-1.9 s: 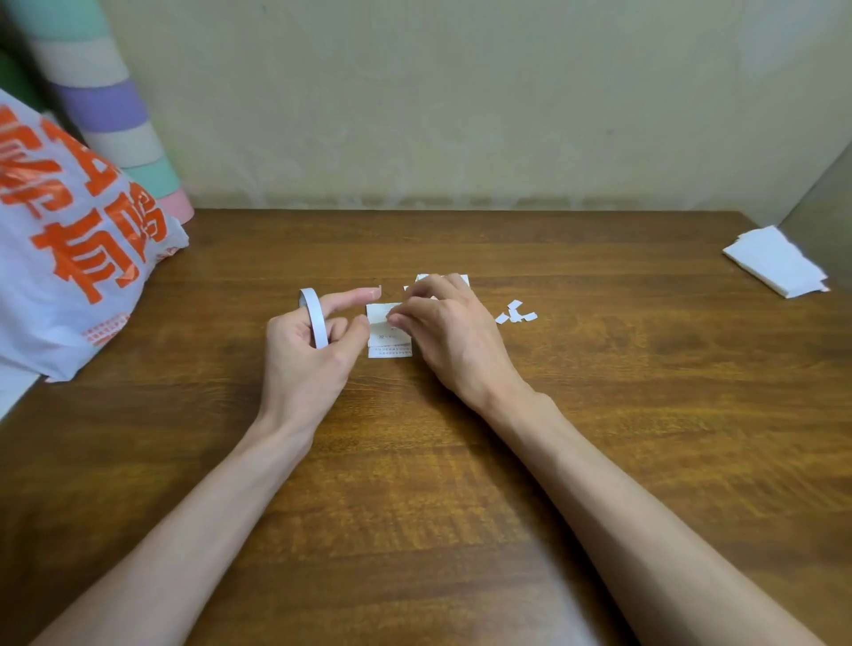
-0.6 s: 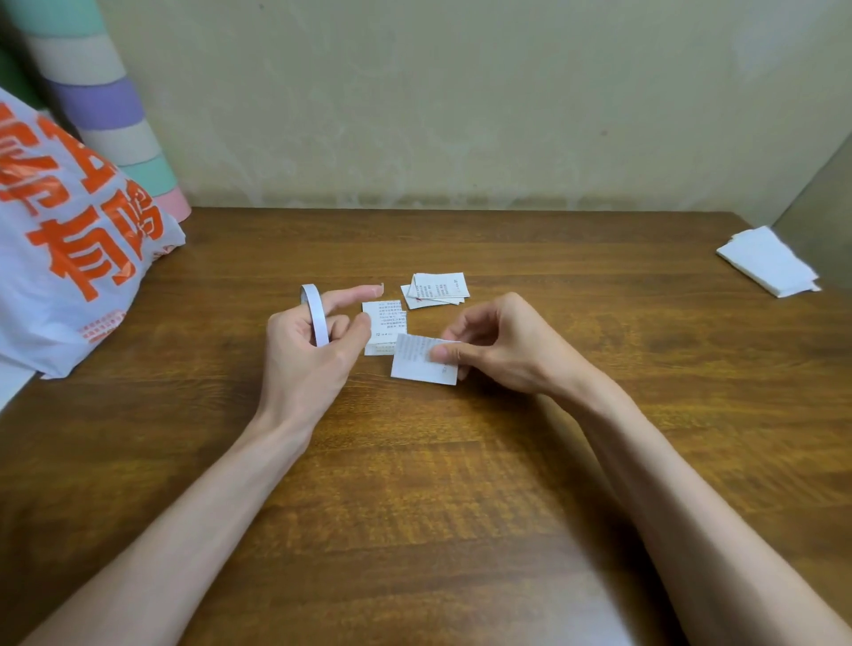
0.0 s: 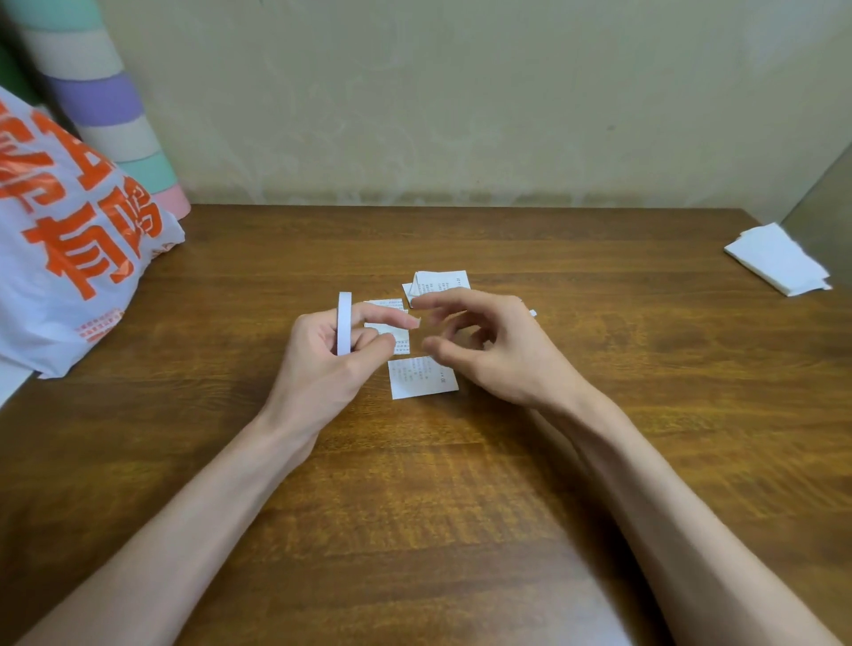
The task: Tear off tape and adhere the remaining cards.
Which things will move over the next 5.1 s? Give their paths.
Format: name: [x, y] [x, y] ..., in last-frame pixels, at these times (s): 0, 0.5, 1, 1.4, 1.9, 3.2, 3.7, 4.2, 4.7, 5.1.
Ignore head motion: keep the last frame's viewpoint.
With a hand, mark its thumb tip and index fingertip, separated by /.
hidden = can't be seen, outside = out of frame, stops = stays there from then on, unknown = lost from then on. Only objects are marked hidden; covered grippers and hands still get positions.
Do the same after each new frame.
white tape roll: [343, 322] [340, 323] [340, 324] [342, 323] [345, 323] [337, 335] [338, 338] [342, 340] stops
left hand: [389, 335]/[414, 330] [391, 331]/[412, 321] [391, 332]/[413, 322] [392, 331]/[414, 322] [388, 332]/[418, 311] [415, 382]/[408, 349] [415, 382]/[408, 354] [417, 387]/[414, 359] [418, 383]/[419, 366] [416, 384]/[418, 367]
right hand: [430, 346]/[417, 311] [429, 327]/[419, 315] [427, 330]/[416, 311] [433, 328]/[427, 321] [434, 312]/[433, 319] [434, 325]/[432, 363] [428, 341]/[427, 373] [428, 343]/[427, 372] [431, 341]/[431, 372] [445, 334]/[446, 368]

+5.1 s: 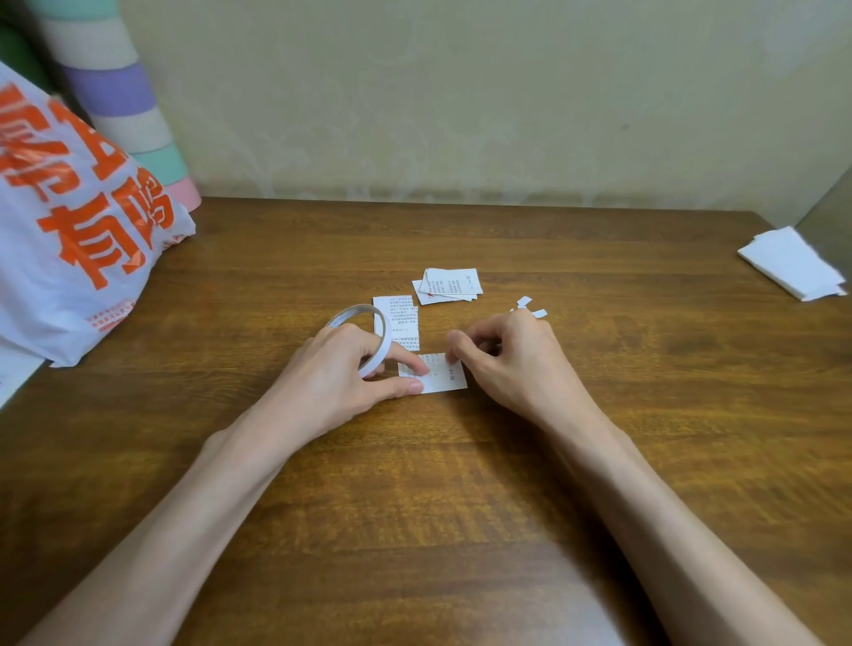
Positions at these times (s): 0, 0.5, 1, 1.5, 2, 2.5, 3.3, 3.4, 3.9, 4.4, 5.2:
white tape roll: [357, 338] [357, 338] [348, 334] [349, 334] [347, 333] [350, 339] [308, 307] [314, 311] [273, 301] [269, 309] [284, 298]
small printed card: [397, 320] [397, 320] [397, 320] [397, 320] [397, 320] [397, 320] [358, 293] [364, 303] [348, 316] [354, 318] [376, 309]
left hand: [426, 381]/[429, 364] [426, 380]/[429, 364] [422, 381]/[408, 363] [423, 379]/[411, 360] [425, 382]/[411, 361] [423, 385]/[412, 367] [372, 297]/[375, 304] [373, 309]/[376, 316] [354, 316]/[325, 290] [352, 320]/[339, 312] [381, 320]/[366, 300]
right hand: [455, 332]/[456, 366] [437, 355]/[441, 357] [439, 344]/[441, 351] [421, 354]/[437, 346] [436, 357]/[437, 337] [437, 323]/[437, 316] [396, 322]/[393, 296] [420, 312]/[412, 284] [422, 322]/[419, 299] [419, 320]/[417, 300] [404, 307]/[409, 291]

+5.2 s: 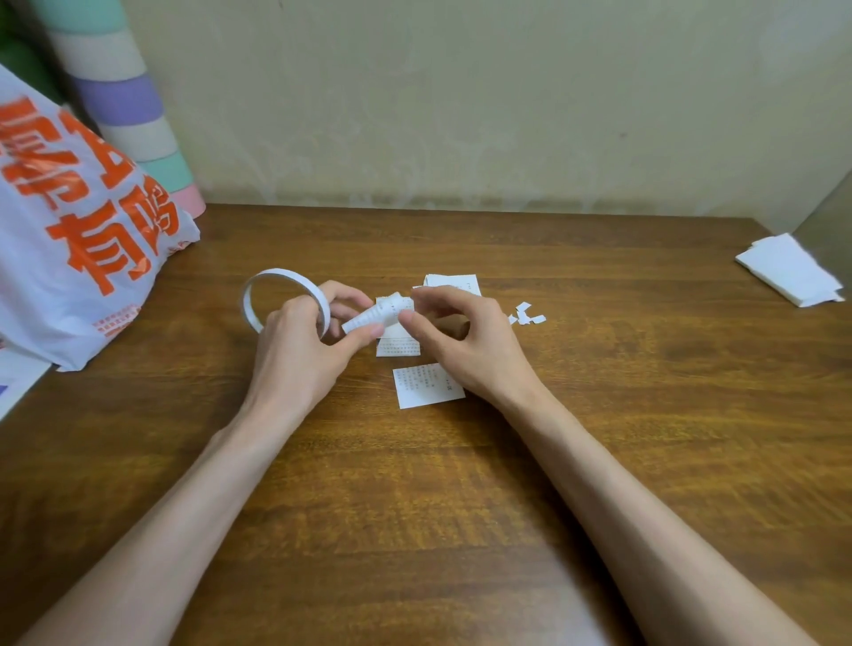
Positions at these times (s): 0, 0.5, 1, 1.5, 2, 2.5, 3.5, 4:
white tape roll: [286, 304] [319, 313] [323, 322] [319, 324] [326, 329] [333, 336] stops
small printed card: [377, 314] [409, 337] [445, 359] [432, 372] [429, 380] stops
left hand: [382, 325]/[367, 306] [391, 322]/[390, 312] [383, 338]/[391, 329] [387, 358]/[388, 336] [394, 374]/[395, 345] [393, 375]/[401, 363] [415, 384]/[402, 370] [413, 388]/[401, 371]
right hand: [404, 313]/[409, 297] [429, 326]/[424, 329] [444, 342]/[447, 342] [430, 348]/[434, 352] [426, 356]/[431, 361] [428, 357]/[431, 364] [404, 377]/[424, 352] [433, 385]/[438, 359]

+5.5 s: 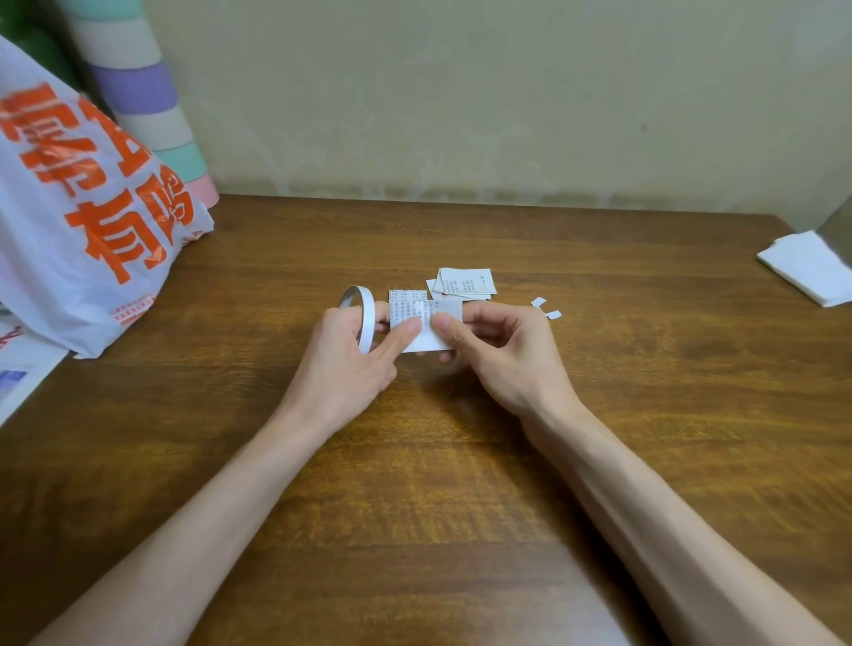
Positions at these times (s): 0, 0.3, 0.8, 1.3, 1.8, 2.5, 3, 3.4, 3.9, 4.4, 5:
white tape roll: [359, 318] [346, 315] [351, 316] [355, 320] [344, 313] [348, 314] [352, 314] [349, 314] [348, 313] [339, 299] [377, 283]
small printed card: [426, 326] [425, 322] [420, 323] [425, 322] [417, 322] [418, 315] [425, 315] [421, 316] [417, 310] [436, 295] [464, 275]
left hand: [409, 317]/[418, 315] [410, 312]/[409, 314] [413, 311]/[417, 325] [416, 314]/[424, 317] [406, 312]/[407, 315] [406, 308]/[411, 314] [409, 315]/[415, 305] [407, 311]/[413, 307] [406, 309]/[411, 304] [380, 290]/[396, 305] [399, 300]/[417, 324]
right hand: [439, 317]/[438, 335] [438, 318]/[440, 329] [429, 324]/[439, 337] [431, 322]/[443, 342] [425, 328]/[426, 337] [429, 326]/[430, 338] [436, 326]/[437, 334] [431, 324]/[431, 328] [433, 320]/[441, 335] [464, 306]/[458, 312] [491, 259]/[499, 263]

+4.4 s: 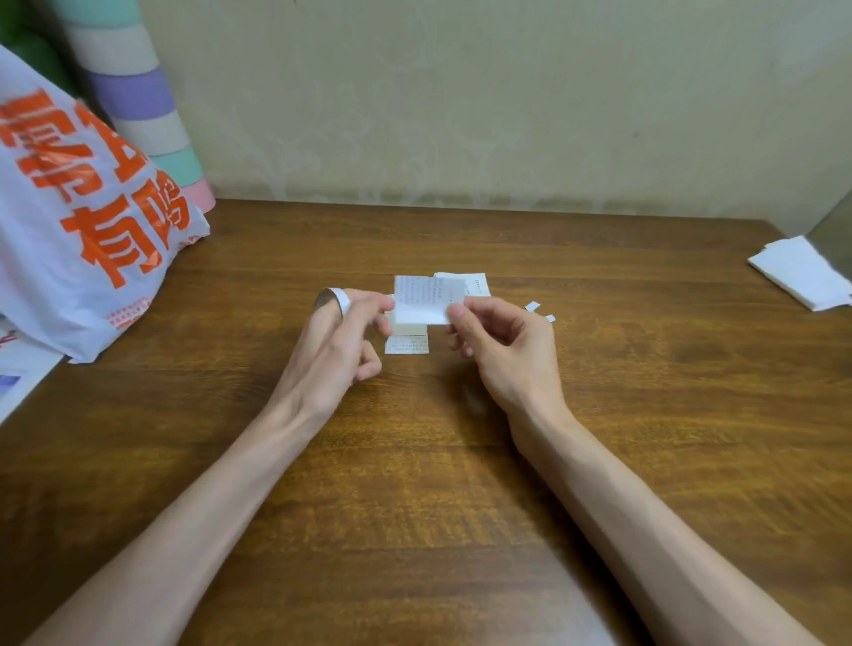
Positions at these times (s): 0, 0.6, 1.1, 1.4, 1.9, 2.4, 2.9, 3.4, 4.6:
white tape roll: [334, 304] [371, 288] [386, 288] [382, 292] [387, 309] [390, 311] [404, 308] [406, 330] [343, 312]
small printed card: [430, 300] [458, 281] stops
left hand: [374, 295]/[391, 310] [393, 304]/[411, 328] [390, 310]/[399, 340] [398, 313]/[417, 329] [396, 312]/[413, 333] [397, 321]/[410, 341] [397, 303]/[416, 334] [420, 335]/[416, 366] [406, 302]/[408, 307]
right hand: [458, 310]/[452, 316] [485, 263]/[493, 268] [406, 306]/[405, 283] [421, 312]/[419, 302] [423, 321]/[419, 300] [408, 330]/[410, 320] [431, 312]/[432, 321] [422, 315]/[424, 293] [444, 298]/[418, 294]

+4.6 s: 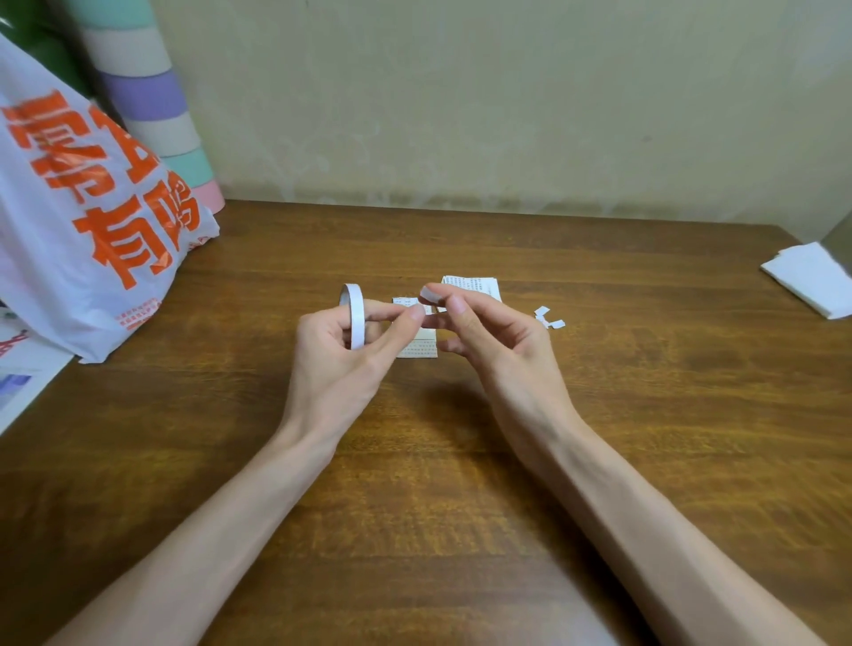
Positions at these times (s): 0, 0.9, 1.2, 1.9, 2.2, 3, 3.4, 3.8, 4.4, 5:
small piece of white tape: [430, 294] [411, 302] [406, 300] stops
right hand: [455, 303]/[429, 299] [474, 290]/[416, 298] [469, 295]/[414, 301] [466, 294]/[412, 301] stops

